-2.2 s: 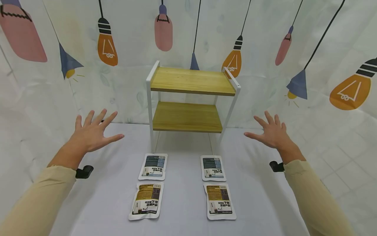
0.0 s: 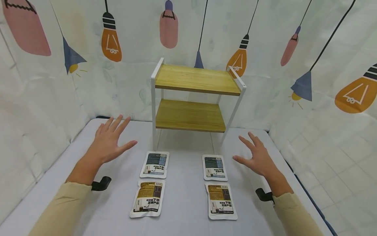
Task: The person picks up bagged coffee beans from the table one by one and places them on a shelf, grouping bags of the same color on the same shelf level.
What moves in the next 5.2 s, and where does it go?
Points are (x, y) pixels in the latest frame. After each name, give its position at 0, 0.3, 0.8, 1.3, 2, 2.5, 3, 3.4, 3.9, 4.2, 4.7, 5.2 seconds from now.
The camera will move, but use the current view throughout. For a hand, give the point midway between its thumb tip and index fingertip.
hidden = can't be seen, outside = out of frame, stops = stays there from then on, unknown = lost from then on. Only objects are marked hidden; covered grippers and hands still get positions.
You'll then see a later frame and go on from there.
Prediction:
left hand: (125, 130) (128, 130) (136, 126) (139, 121) (145, 115) (147, 112) stops
right hand: (233, 149) (228, 152) (221, 155) (217, 156) (214, 158) (212, 161) stops

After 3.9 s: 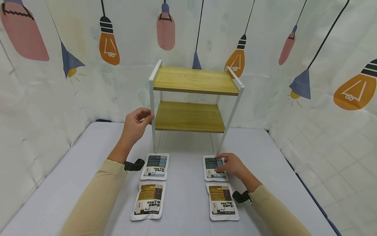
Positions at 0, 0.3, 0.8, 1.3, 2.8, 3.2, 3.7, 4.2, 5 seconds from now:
blue and white coffee bag: (215, 168) (215, 168) (215, 168) (216, 167) (215, 165) (216, 163) (216, 159) (217, 154) (220, 141)
right hand: (210, 166) (210, 166) (210, 166) (211, 165) (211, 162) (212, 160) (213, 155) (214, 151) (217, 139)

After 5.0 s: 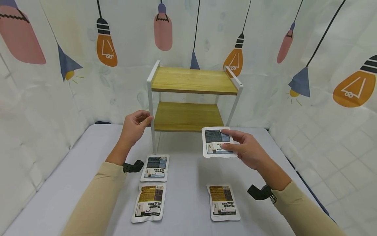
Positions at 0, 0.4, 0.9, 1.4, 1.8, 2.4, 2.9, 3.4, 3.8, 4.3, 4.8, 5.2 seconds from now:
blue and white coffee bag: (219, 142) (220, 136) (222, 128) (223, 120) (222, 112) (222, 104) (221, 99) (221, 97) (221, 95) (220, 94) (220, 92) (220, 90)
right hand: (216, 139) (218, 133) (221, 124) (222, 115) (222, 107) (222, 99) (221, 95) (221, 93) (221, 95) (220, 94) stops

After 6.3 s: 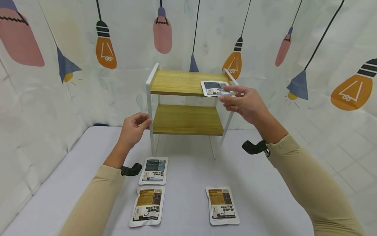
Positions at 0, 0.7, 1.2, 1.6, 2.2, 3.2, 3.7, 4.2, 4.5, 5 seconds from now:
right hand: (217, 90) (216, 90) (215, 90) (215, 90) (214, 89) (214, 89) (213, 98) (208, 108) (206, 115) (201, 128)

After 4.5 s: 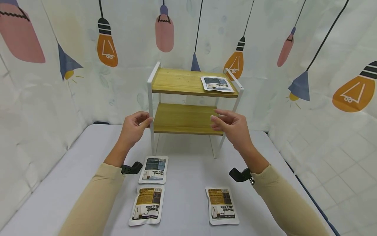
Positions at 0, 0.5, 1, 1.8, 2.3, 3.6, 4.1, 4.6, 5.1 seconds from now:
right hand: (207, 114) (202, 128) (195, 144) (179, 157) (170, 158) (153, 160) (150, 162) (149, 164) (149, 167)

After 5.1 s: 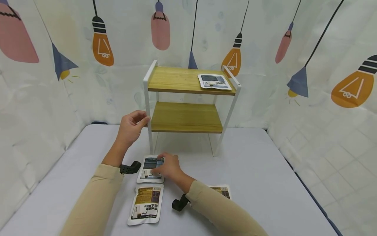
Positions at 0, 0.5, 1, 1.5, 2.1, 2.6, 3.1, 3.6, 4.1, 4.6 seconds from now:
blue and white coffee bag: (152, 169) (152, 169) (154, 169) (154, 169) (155, 169) (156, 168) (157, 168) (160, 168) (162, 167) (167, 164)
right hand: (147, 167) (147, 168) (147, 167) (148, 167) (148, 168) (148, 168) (149, 168) (151, 168) (154, 167) (160, 164)

